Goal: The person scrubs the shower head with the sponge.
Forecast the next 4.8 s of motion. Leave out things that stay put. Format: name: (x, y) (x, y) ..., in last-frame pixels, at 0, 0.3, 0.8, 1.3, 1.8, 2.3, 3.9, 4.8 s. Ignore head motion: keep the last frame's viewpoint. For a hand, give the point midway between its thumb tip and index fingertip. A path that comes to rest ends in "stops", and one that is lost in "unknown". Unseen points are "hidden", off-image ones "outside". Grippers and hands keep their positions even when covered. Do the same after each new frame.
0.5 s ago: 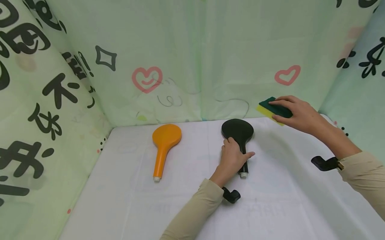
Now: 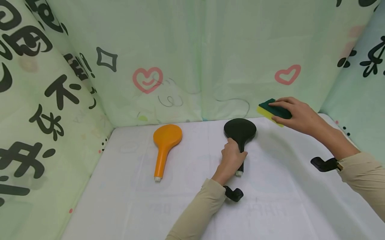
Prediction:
black shower head: (240, 134) (245, 135) (245, 122) (236, 124) (240, 110) (231, 107) (234, 110) (233, 112)
green and yellow sponge: (273, 112) (270, 113) (262, 109) (242, 114) (255, 93) (268, 92) (250, 83) (246, 88)
left hand: (242, 145) (242, 147) (240, 135) (235, 130) (235, 126) (222, 127) (223, 128) (221, 119)
right hand: (275, 113) (273, 114) (266, 112) (247, 118) (256, 100) (268, 100) (248, 96) (247, 98)

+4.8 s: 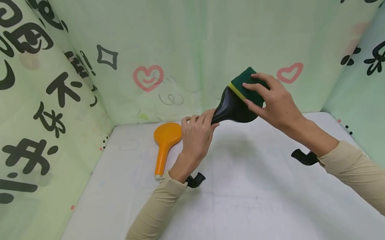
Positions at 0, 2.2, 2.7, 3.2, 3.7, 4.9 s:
black shower head: (233, 110) (228, 124) (227, 125) (224, 126) (232, 113) (235, 112)
green and yellow sponge: (247, 87) hidden (228, 110) (225, 110) (251, 87) (257, 89)
left hand: (222, 118) (225, 127) (227, 128) (222, 129) (218, 126) (218, 123)

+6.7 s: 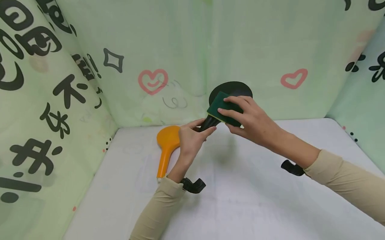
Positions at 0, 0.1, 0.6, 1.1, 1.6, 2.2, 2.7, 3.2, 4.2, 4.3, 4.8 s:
black shower head: (227, 89) (230, 88) (234, 90) (224, 107) (239, 89) (231, 115) (243, 91) (244, 89) (242, 107) (240, 105) (232, 105)
green and yellow sponge: (224, 109) (224, 107) (220, 108) (243, 84) (223, 103) (236, 89) (230, 106) (230, 107) (266, 87) (267, 83) (254, 79)
left hand: (217, 123) (218, 123) (220, 125) (222, 125) (225, 127) (226, 130) (228, 129) (230, 123) (228, 126) (227, 125) (231, 124)
right hand: (231, 115) (232, 116) (228, 117) (242, 100) (229, 112) (240, 98) (236, 110) (237, 110) (268, 87) (271, 85) (256, 86)

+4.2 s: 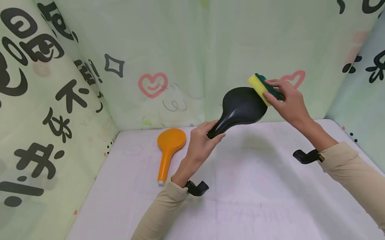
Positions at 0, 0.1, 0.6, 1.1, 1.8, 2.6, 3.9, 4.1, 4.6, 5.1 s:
black shower head: (240, 109) (238, 107) (231, 107) (224, 112) (225, 108) (215, 103) (223, 93) (224, 112) (228, 119) (236, 135)
green and yellow sponge: (263, 89) (265, 86) (251, 81) (235, 95) (242, 86) (238, 87) (214, 112) (228, 89) (231, 96) (230, 111)
left hand: (227, 128) (226, 127) (229, 126) (232, 129) (223, 131) (218, 126) (225, 132) (225, 135) (222, 139) (217, 140)
right hand: (266, 89) (269, 87) (253, 88) (242, 105) (245, 95) (239, 94) (222, 120) (233, 103) (236, 104) (236, 113)

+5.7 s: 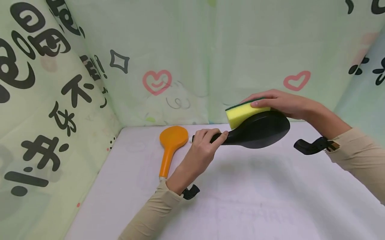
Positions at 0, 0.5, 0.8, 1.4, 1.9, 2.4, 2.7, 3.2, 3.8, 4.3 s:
black shower head: (255, 132) (238, 123) (243, 126) (225, 115) (215, 104) (205, 105) (206, 113) (209, 105) (208, 124) (210, 120)
green and yellow sponge: (245, 113) (258, 97) (243, 97) (250, 91) (245, 92) (222, 106) (217, 107) (229, 81) (217, 106) (215, 101)
left hand: (227, 137) (213, 134) (217, 135) (208, 134) (208, 129) (212, 128) (213, 128) (212, 130) (214, 132) (217, 134)
right hand: (252, 105) (262, 94) (249, 96) (257, 89) (250, 94) (230, 115) (225, 118) (233, 98) (225, 114) (224, 112)

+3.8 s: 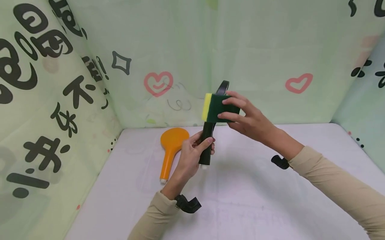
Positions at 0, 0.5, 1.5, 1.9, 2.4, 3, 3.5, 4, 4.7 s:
black shower head: (210, 125) (212, 122) (217, 94) (220, 108) (212, 104) (224, 116) (214, 121) (213, 126) (217, 128)
green and yellow sponge: (220, 108) (217, 103) (220, 113) (230, 87) (220, 115) (239, 88) (256, 89) (233, 117) (253, 111)
left hand: (216, 134) (219, 135) (220, 134) (223, 133) (218, 132) (224, 139) (217, 143) (218, 142) (216, 147)
right hand: (228, 116) (226, 113) (232, 121) (241, 96) (228, 124) (245, 99) (261, 98) (239, 125) (256, 117)

